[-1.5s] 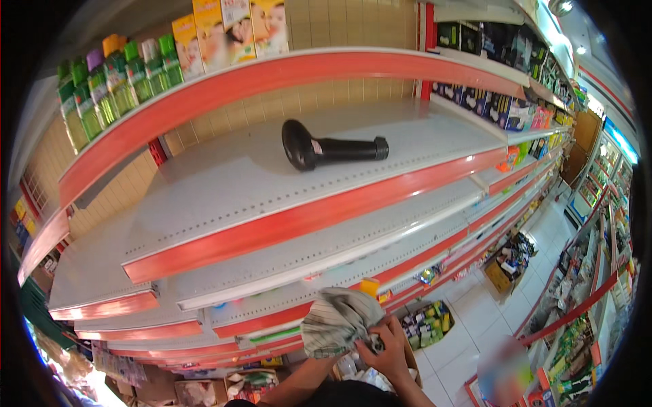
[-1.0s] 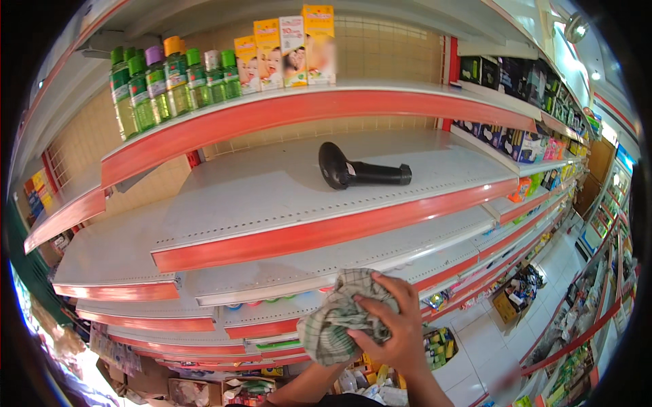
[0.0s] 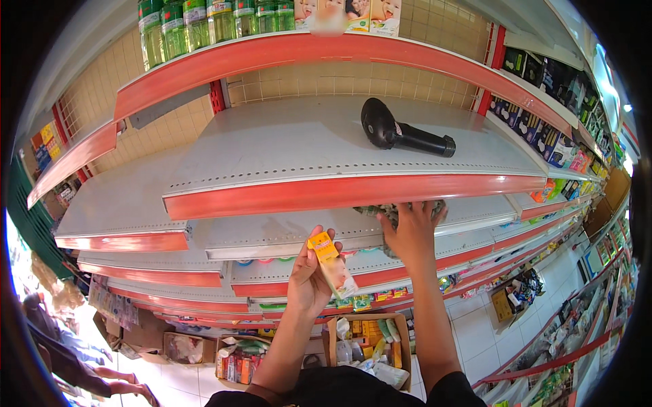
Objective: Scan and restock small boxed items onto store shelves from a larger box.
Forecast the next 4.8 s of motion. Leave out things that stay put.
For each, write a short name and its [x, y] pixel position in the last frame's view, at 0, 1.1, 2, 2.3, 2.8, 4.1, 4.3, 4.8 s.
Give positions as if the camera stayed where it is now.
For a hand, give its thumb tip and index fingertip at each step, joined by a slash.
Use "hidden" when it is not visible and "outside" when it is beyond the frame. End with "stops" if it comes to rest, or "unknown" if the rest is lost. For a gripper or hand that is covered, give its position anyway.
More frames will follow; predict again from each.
green checked cloth: [390, 213] [425, 226] stops
black barcode scanner: [401, 133] [441, 256] [397, 123] [399, 131] [384, 128] stops
small yellow baby-product box: [332, 265] [353, 163] [386, 161] outside outside outside stops
left hand: [310, 250]/[318, 228] [320, 129]/[334, 132] [397, 165]/[377, 97] outside outside outside outside outside
right hand: [388, 210]/[401, 192] [443, 274]/[457, 240] [405, 147]/[402, 115] [403, 151]/[403, 120] [381, 54]/[389, 29] [349, 54]/[359, 29] stops

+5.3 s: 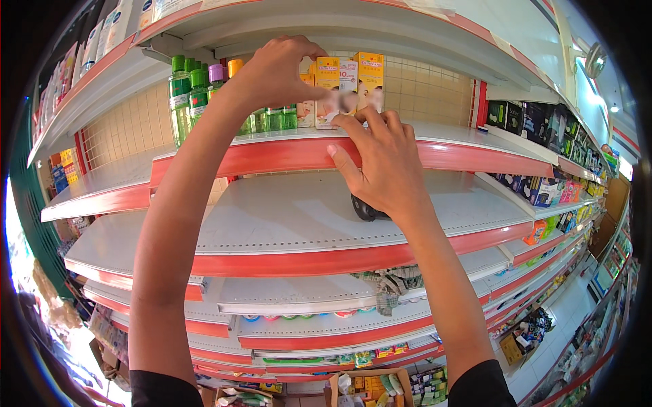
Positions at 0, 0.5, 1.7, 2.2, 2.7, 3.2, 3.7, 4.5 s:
left hand: [324, 94]/[319, 61] [317, 96]/[316, 56] [314, 96]/[315, 60] [310, 95]/[315, 59] [311, 91]/[311, 61] [311, 91]/[310, 61] [345, 76]/[338, 45] [346, 67]/[340, 58]
right hand: [334, 152]/[344, 125] [330, 152]/[343, 131] [314, 142]/[340, 124] [313, 148]/[337, 124] [311, 147]/[337, 123] [311, 148]/[337, 125] [367, 100]/[381, 83] [368, 111]/[378, 94]

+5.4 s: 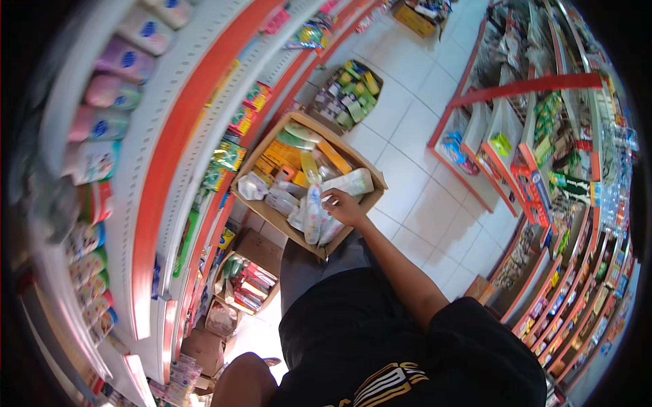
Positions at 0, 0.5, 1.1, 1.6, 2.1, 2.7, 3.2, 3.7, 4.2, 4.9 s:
crumpled white refill pouch: [252, 186] [252, 186] [256, 204] [252, 180] stops
long white and green pouch: [349, 183] [349, 183] [349, 183] [349, 183] [348, 200] [337, 195] [337, 193] [320, 156] [303, 139] [303, 139]
bunch of white refill pouches: [327, 226] [327, 226] [327, 226] [327, 226] [328, 226] [334, 223] [331, 219] [300, 203] [282, 157] [280, 158]
white bottle with blue and red label: [313, 212] [313, 212] [313, 212] [313, 212] [321, 192] [320, 190] [320, 190] [322, 189] [324, 189] [336, 196]
right hand: [322, 205]/[321, 199] [280, 195]/[278, 184] [269, 226]/[263, 209] [308, 186]/[301, 171] [361, 208]/[356, 197] [349, 209]/[349, 194] [333, 226]/[344, 191] [318, 179]/[320, 168] [330, 194]/[331, 172] [339, 214]/[337, 199]

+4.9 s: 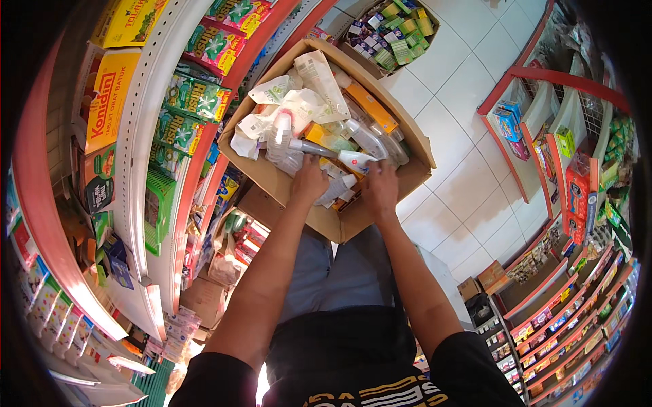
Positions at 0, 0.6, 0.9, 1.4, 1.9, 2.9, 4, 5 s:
small white and yellow product box: hidden [322, 177] [297, 196] [141, 278] [109, 310] [65, 367] hidden hidden
left hand: [323, 176]/[318, 156] [325, 184]/[312, 167] [307, 211]/[301, 193] [134, 295]/[157, 249] [72, 352]/[40, 300] unknown
right hand: [364, 183]/[364, 164] [347, 206]/[350, 194] [310, 194]/[305, 179] unknown

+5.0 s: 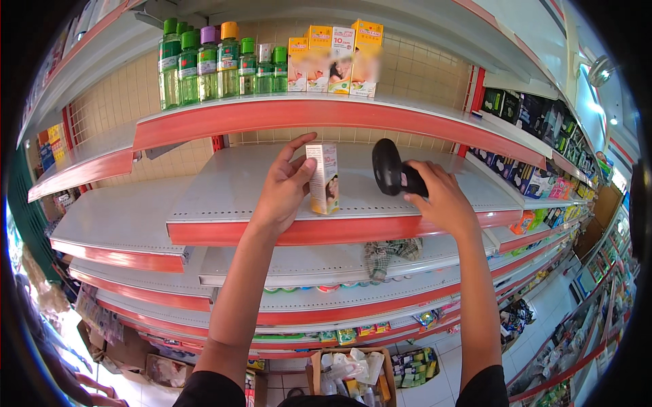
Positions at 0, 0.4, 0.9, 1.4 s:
black barcode scanner: [399, 173] [388, 173] [382, 168] [382, 168]
small white and yellow product box: [323, 178] [322, 192] [357, 62] [349, 57]
left hand: [314, 160]/[315, 141] [328, 182]/[325, 155] [366, 45]/[350, 18] [348, 62]/[340, 26]
right hand: [411, 197]/[413, 166] [393, 192]/[395, 166] [375, 129]/[405, 81] [345, 107]/[360, 82]

